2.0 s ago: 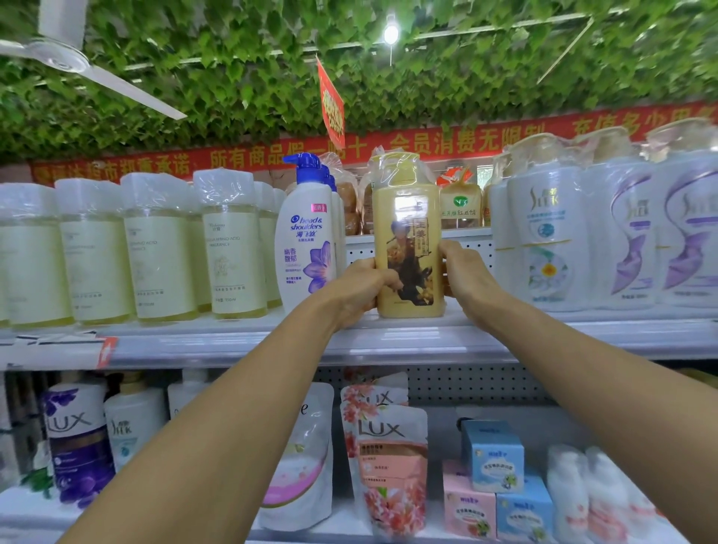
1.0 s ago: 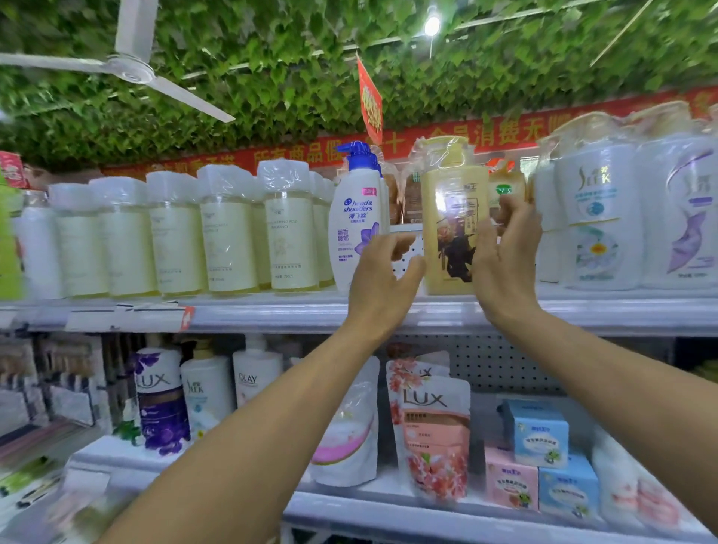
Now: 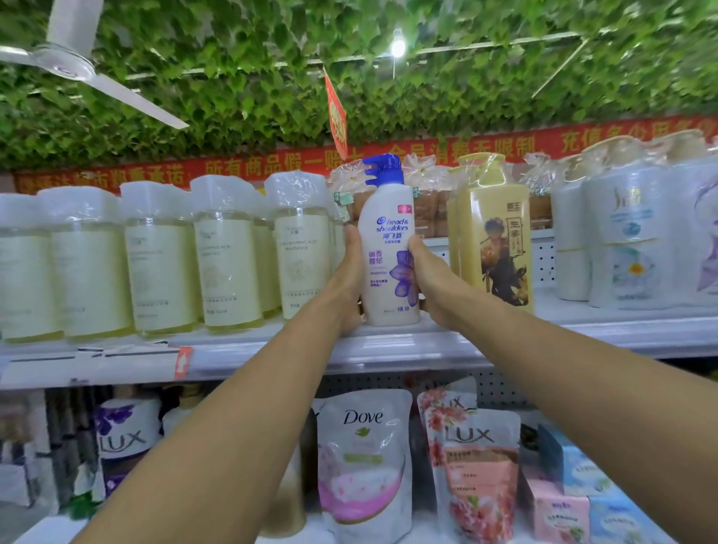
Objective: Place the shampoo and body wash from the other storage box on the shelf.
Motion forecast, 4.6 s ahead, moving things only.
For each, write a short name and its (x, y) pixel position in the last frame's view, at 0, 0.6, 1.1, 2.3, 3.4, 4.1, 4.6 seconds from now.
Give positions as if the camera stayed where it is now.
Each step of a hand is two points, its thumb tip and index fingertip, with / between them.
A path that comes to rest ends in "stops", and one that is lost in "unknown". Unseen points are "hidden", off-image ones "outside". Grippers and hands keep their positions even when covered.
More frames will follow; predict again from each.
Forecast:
left hand: (348, 226)/(400, 251) (362, 228)/(391, 250) (321, 280)/(310, 268) (276, 296)/(273, 278) (275, 248)/(312, 261) (300, 283)/(297, 251) (263, 297)/(252, 261)
right hand: (414, 234)/(399, 263) (410, 238)/(393, 264) (421, 264)/(439, 241) (313, 275)/(304, 278) (339, 253)/(309, 260) (300, 250)/(305, 250) (297, 274)/(313, 252)

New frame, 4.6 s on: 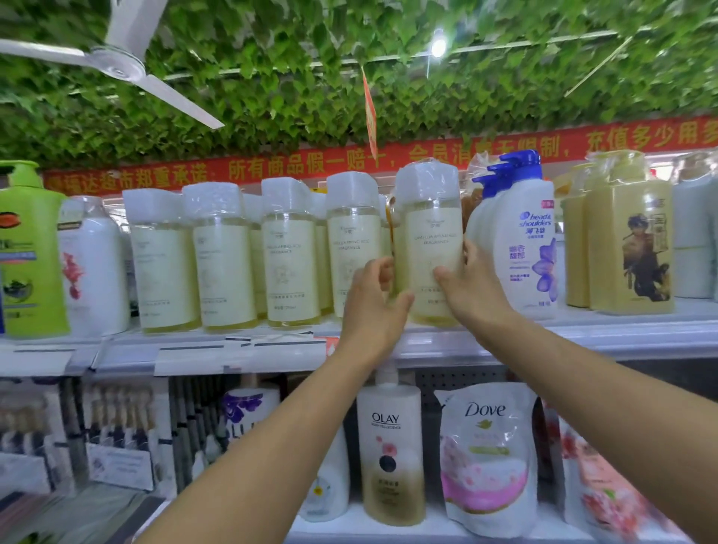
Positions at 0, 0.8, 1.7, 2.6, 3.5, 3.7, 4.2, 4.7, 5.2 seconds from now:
left hand: (410, 289)/(392, 254) (321, 237)/(363, 252) (389, 278)/(360, 250) (393, 290)/(342, 254) (309, 308)/(300, 276) (267, 292)/(254, 266) (263, 239)/(300, 252) (262, 243)/(302, 251) (270, 253)/(288, 255)
right hand: (438, 267)/(446, 246) (388, 237)/(363, 255) (381, 258)/(387, 227) (404, 296)/(451, 265) (374, 292)/(399, 235) (305, 288)/(319, 234) (291, 243)/(274, 250) (316, 252)/(295, 260) (300, 247)/(295, 256)

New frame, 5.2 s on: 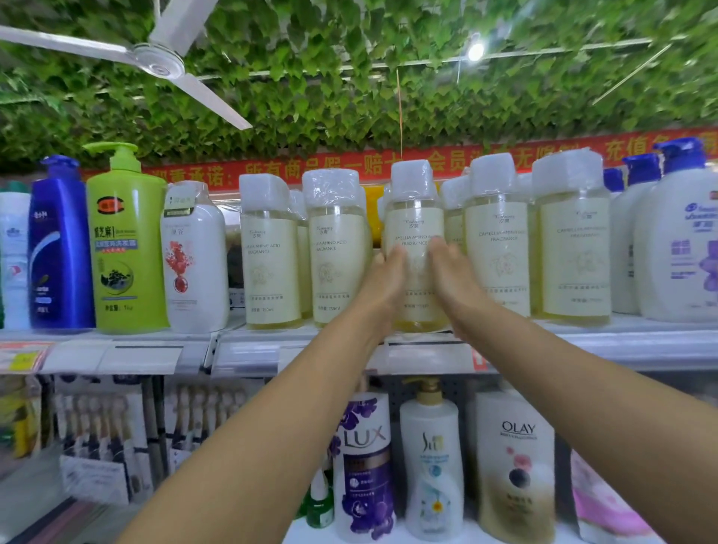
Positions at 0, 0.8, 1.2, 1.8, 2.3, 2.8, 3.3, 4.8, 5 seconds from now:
left hand: (401, 245)/(416, 248) (366, 282)/(319, 261) (315, 234)/(351, 250) (307, 235)/(346, 251) (329, 271)/(332, 264) (258, 268)/(258, 249) (230, 232)/(269, 239) (290, 304)/(261, 283) (290, 305)/(260, 284)
right hand: (434, 239)/(417, 250) (403, 290)/(440, 261) (348, 240)/(327, 251) (373, 236)/(349, 259) (331, 269)/(347, 257) (323, 271)/(346, 232) (240, 252)/(259, 246) (314, 302)/(360, 265) (311, 304)/(357, 273)

